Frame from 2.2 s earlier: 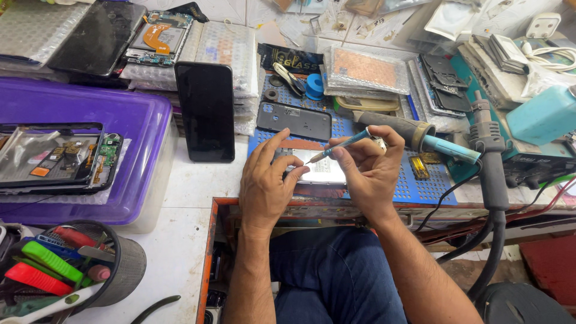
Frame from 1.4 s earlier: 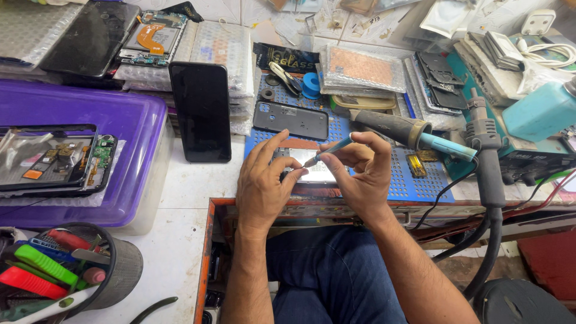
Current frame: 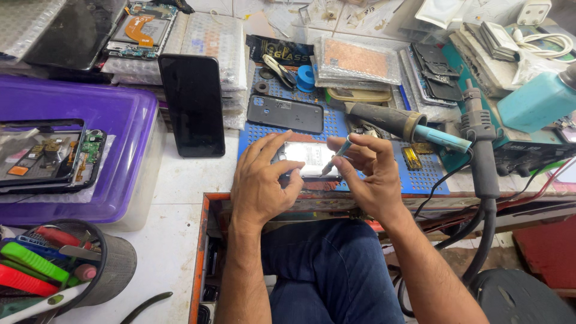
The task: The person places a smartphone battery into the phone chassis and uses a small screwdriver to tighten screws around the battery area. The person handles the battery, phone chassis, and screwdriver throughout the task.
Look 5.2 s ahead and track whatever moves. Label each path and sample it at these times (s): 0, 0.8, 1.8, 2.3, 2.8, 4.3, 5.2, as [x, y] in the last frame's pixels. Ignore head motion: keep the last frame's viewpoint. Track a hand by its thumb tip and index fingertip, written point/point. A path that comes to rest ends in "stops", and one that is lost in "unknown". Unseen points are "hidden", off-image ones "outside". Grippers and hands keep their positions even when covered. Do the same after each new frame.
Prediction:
small blue precision screwdriver: [337, 156] [339, 158] [341, 145] [320, 103] [321, 132] [346, 128] [355, 123]
left hand: [295, 174]/[299, 168] [296, 173]/[301, 167] [295, 173]/[300, 167] [293, 168]/[293, 158] [296, 161]/[288, 152] [313, 182]/[293, 149] [316, 179]/[298, 160]
right hand: [336, 162]/[356, 138] [330, 162]/[350, 133] [338, 150]/[357, 121] [320, 105]/[339, 87] [326, 132]/[350, 109] [346, 133]/[367, 109] [352, 126]/[373, 103]

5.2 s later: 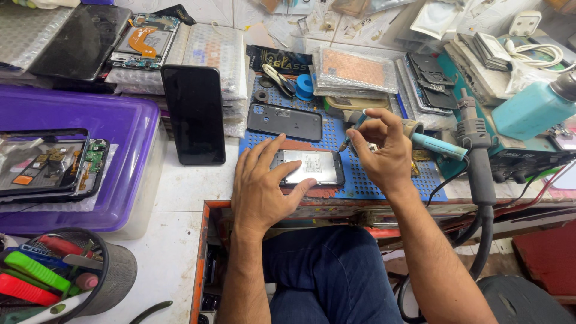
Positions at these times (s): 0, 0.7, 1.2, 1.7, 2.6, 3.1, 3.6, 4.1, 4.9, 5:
small blue precision screwdriver: [354, 131] [352, 130] [347, 129] [334, 107] [319, 155] [319, 158] [314, 157] [350, 148] [351, 143] [348, 140]
left hand: [315, 186]/[298, 167] [315, 186]/[299, 167] [314, 184]/[298, 167] [312, 185]/[296, 168] [294, 169]/[286, 161] [294, 173]/[284, 170] [301, 181]/[291, 168] [307, 185]/[294, 161] stops
right hand: [350, 134]/[371, 112] [346, 131]/[366, 108] [344, 131]/[362, 106] [333, 108]/[357, 90] [321, 159]/[345, 144] [322, 163]/[346, 147] [315, 163]/[334, 140] [352, 147]/[367, 122] [345, 145]/[367, 119] [346, 148]/[364, 121]

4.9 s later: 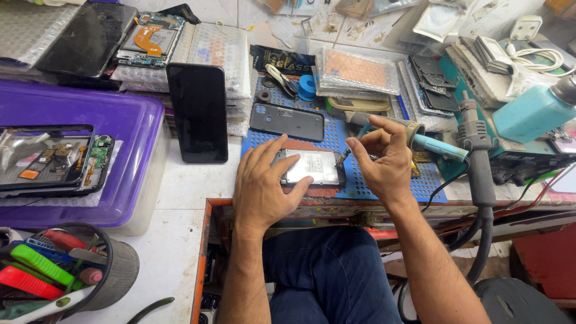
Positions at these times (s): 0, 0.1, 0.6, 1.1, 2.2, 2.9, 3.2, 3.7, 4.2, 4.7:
small blue precision screwdriver: [355, 143] [352, 140] [354, 144] [354, 147] [318, 110] [319, 140] [324, 144] [323, 153] [321, 156] [318, 155]
left hand: [310, 183]/[297, 162] [311, 181]/[297, 160] [311, 182]/[297, 161] [311, 181]/[298, 160] [307, 176]/[291, 149] [295, 164]/[285, 149] [295, 165]/[287, 161] [297, 169]/[287, 168] stops
right hand: [349, 145]/[371, 119] [349, 148]/[368, 121] [347, 146]/[368, 120] [345, 148]/[369, 122] [317, 111]/[335, 92] [322, 145]/[346, 125] [328, 148]/[354, 127] [327, 157]/[354, 138] [323, 162]/[351, 144] [318, 162]/[342, 140]

